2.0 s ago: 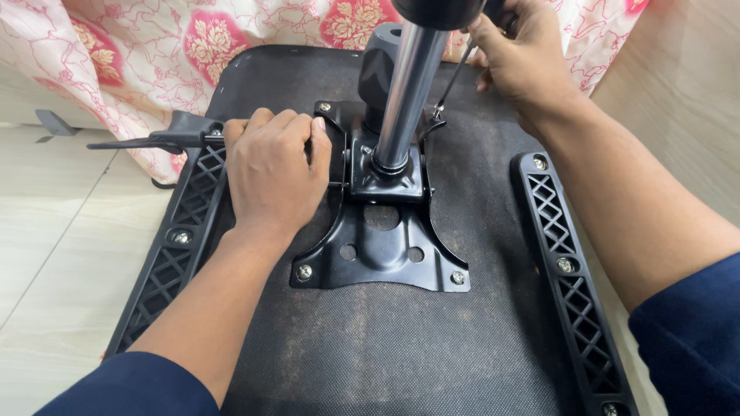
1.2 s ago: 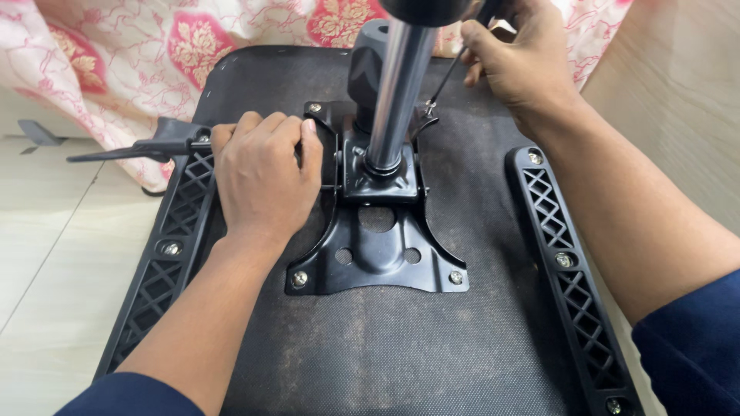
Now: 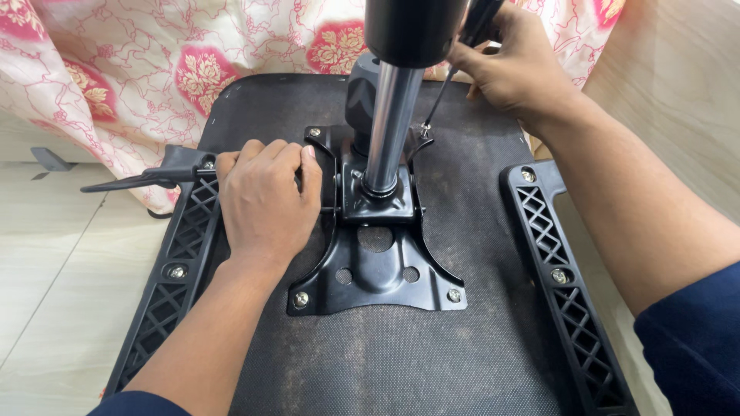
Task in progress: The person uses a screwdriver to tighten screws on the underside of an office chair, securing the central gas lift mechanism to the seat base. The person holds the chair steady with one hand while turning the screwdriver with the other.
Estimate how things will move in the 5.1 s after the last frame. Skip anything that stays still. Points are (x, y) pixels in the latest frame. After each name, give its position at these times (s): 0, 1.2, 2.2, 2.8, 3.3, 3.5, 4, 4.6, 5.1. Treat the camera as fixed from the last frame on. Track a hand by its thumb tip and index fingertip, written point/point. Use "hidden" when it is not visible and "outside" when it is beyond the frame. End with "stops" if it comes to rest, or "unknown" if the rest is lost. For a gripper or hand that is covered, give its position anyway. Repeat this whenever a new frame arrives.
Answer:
black-handled screwdriver: (460, 58) (467, 61) (455, 66) (446, 67) (454, 65) stops
right hand: (443, 47)/(451, 38) (475, 48)/(469, 29) (448, 44)/(454, 48) (438, 53)/(444, 40) (443, 49)/(449, 44) (452, 53)/(448, 42) (442, 44)/(451, 46) (435, 40)/(438, 41) (440, 45)/(446, 33)

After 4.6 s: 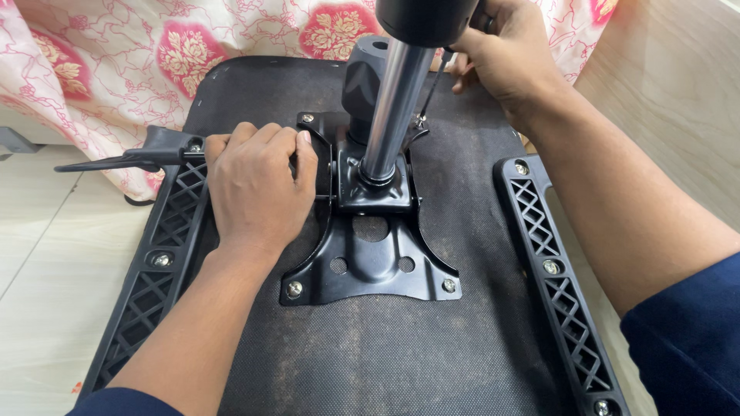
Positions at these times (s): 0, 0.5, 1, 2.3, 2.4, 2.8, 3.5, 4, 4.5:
right hand: (436, 23)/(440, 24) (441, 29)/(446, 17) (441, 27)/(449, 25) (438, 37)/(448, 25) (438, 32)/(455, 14) (452, 34)/(447, 26) (442, 27)/(443, 26) (457, 33)/(447, 23) (440, 35)/(455, 21)

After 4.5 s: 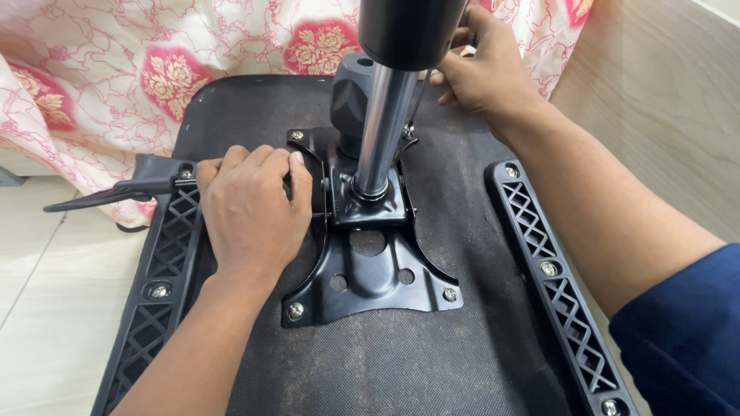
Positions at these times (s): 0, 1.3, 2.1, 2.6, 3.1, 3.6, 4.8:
right hand: (425, 50)/(438, 36) (412, 51)/(419, 49) (430, 46)/(420, 50) (430, 50)/(422, 45) (430, 49)/(427, 41) (428, 52)/(430, 43) (422, 52)/(419, 46)

